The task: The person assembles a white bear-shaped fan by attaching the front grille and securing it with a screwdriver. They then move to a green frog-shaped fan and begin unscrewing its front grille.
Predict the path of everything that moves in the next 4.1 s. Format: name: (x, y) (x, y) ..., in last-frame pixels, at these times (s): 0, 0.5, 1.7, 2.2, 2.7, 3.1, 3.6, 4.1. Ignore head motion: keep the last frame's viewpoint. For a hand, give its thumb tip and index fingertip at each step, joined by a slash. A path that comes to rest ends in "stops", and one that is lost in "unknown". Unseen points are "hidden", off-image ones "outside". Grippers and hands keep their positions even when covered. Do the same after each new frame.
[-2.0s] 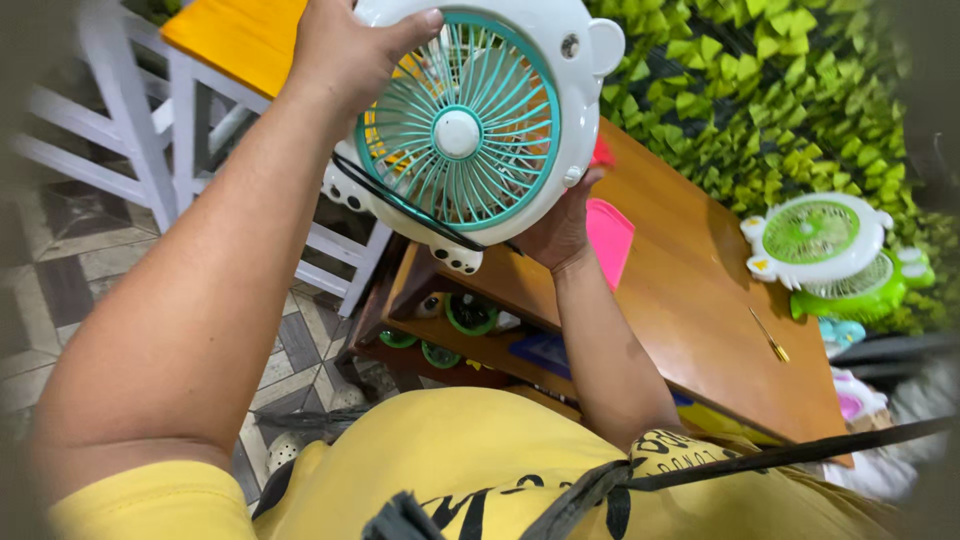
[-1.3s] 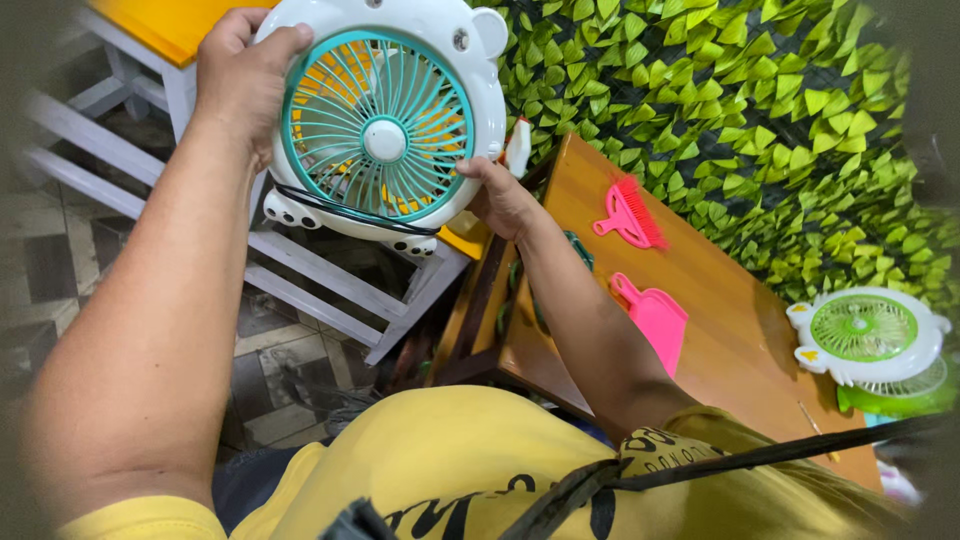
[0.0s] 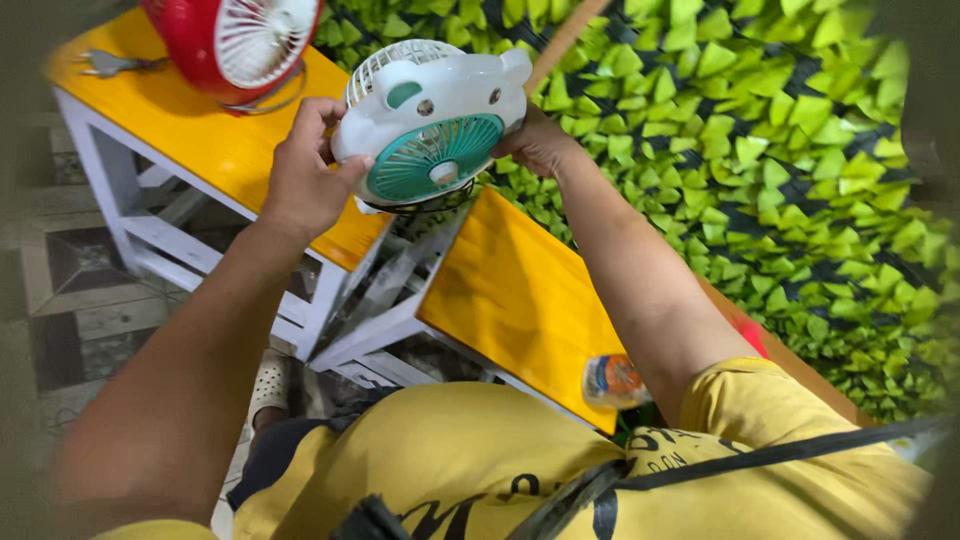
white and teal bear-shaped fan: (430, 127) (454, 137) hidden hidden hidden hidden hidden hidden
clear spray bottle with white and red trigger: (615, 381) (615, 381) (615, 381) (419, 210) (500, 154) (471, 175) (472, 187) hidden
green checked cloth: (461, 279) (461, 279) (461, 279) (461, 279) (461, 279) (455, 319) (464, 346) (452, 292)
left hand: (369, 161)/(349, 115) (432, 178)/(406, 132) (418, 224)/(421, 177) (409, 273)/(440, 235) (488, 187)/(483, 161) (461, 188)/(457, 163) (455, 224)/(455, 186) (572, 343)/(582, 320)
right hand: (493, 151)/(485, 96) (512, 137)/(496, 95) (452, 162)/(468, 117) (470, 243)/(471, 230) (465, 274)/(489, 245) (430, 301)/(443, 276) (462, 304)/(484, 289) (588, 394)/(614, 381)

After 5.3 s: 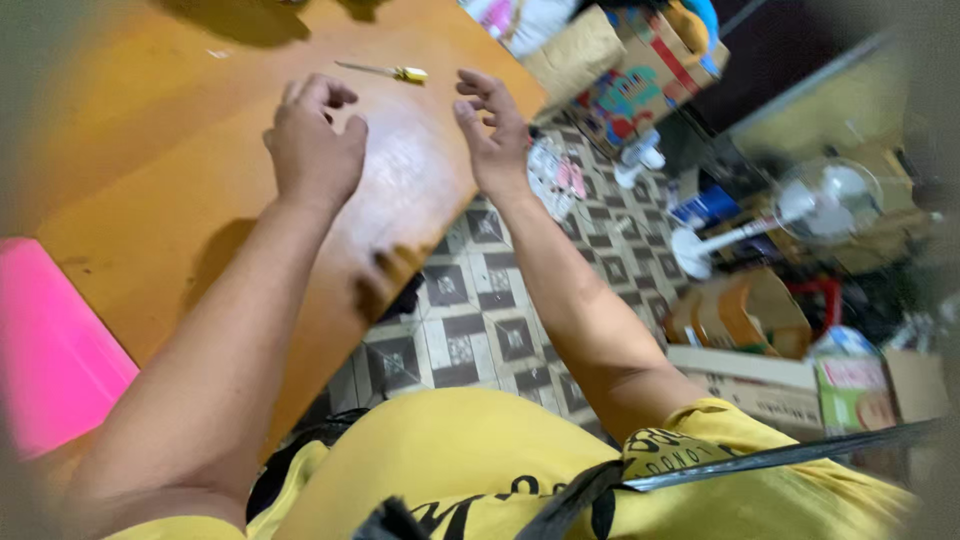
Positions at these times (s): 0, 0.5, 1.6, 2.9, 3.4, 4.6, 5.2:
pink dustpan: (53, 345) (53, 345) (53, 345) (53, 345) (53, 345) (53, 345) (115, 260)
green frog-shaped fan: outside outside outside (436, 49) (409, 62) (349, 99) (389, 88)
small round green fan cap: hidden hidden outside hidden (405, 114) hidden hidden
left hand: (357, 120)/(348, 102) (377, 54)/(369, 40) (323, 32)/(314, 16) (413, 23)/outside (325, 8)/(227, 18) (251, 90)/(187, 93) (254, 205)/(182, 154)
right hand: (459, 104)/(467, 74) outside outside (414, 153)/(438, 129) (430, 11)/outside (348, 68)/(352, 42) (399, 39)/(411, 24)

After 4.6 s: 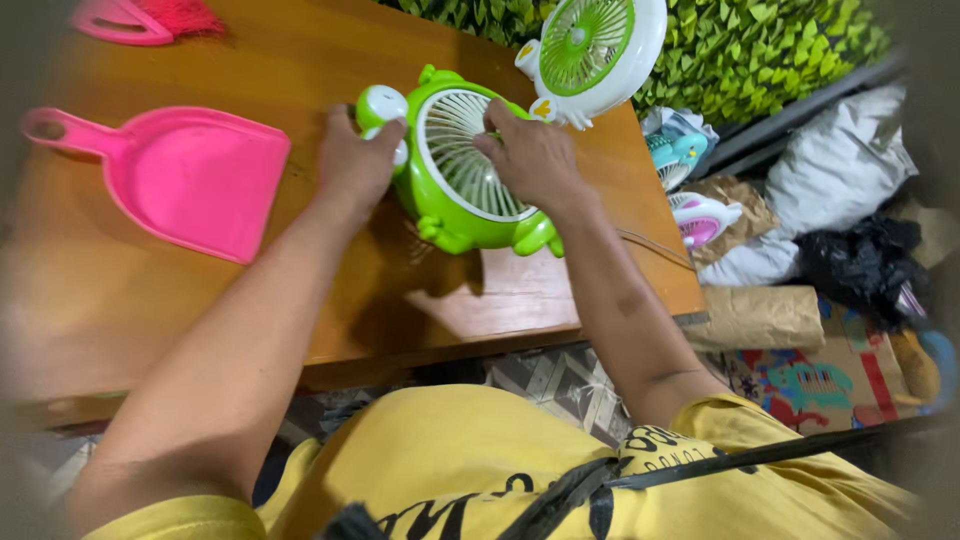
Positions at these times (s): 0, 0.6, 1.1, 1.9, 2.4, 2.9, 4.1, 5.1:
pink dustpan: (195, 177) (245, 189) (216, 159) (212, 175) stops
green frog-shaped fan: (468, 162) (503, 169) (493, 166) (507, 167) (504, 167) (504, 167) (511, 166) (480, 180)
small round green fan cap: hidden hidden hidden (516, 149) (518, 150) (523, 155) (530, 149) (363, 127)
left hand: (403, 125)/(359, 109) (354, 203)/(328, 145) (368, 151)/(325, 104) (464, 176)/(456, 124) (464, 175)/(452, 125) (460, 176)/(454, 126) (467, 178)/(457, 128) (385, 153)/(360, 108)
right hand: (479, 142)/(492, 127) (527, 140)/(541, 135) (515, 134)/(535, 135) (519, 148)/(531, 135) (517, 153)/(514, 114) (517, 160)/(512, 126) (524, 156)/(531, 117) (459, 152)/(454, 132)

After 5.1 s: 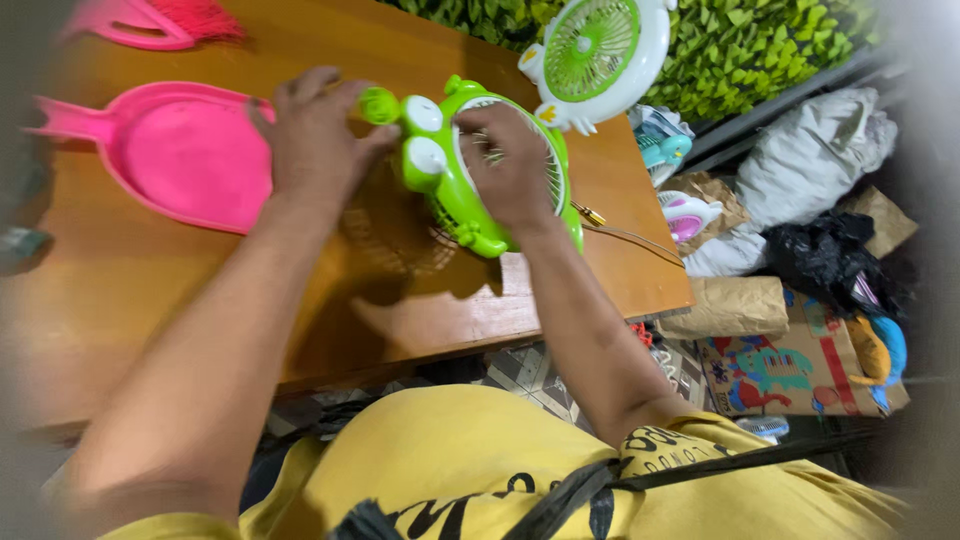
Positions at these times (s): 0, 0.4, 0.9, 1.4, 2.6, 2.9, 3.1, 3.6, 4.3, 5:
pink dustpan: (183, 154) (183, 154) (251, 181) (229, 172) stops
green frog-shaped fan: (487, 168) (511, 191) (511, 191) (533, 174) (486, 177) (493, 182) stops
small round green fan cap: (378, 105) (276, 174) (256, 182) (202, 207) stops
yellow-handled screwdriver: (590, 216) (590, 216) (590, 216) hidden (594, 121) (594, 124) (592, 125) (582, 128) stops
left hand: (392, 139)/(369, 93) (279, 165)/(264, 153) (305, 212)/(256, 157) (501, 158)/(483, 117) (484, 169)/(491, 153) (496, 177)/(497, 160) stops
right hand: (466, 142)/(462, 121) (343, 189)/(335, 165) (334, 224)/(325, 188) (614, 133)/(613, 126) (597, 106)/(598, 106) (594, 112)/(597, 108) (591, 113)/(590, 110) (578, 121)/(582, 112) stops

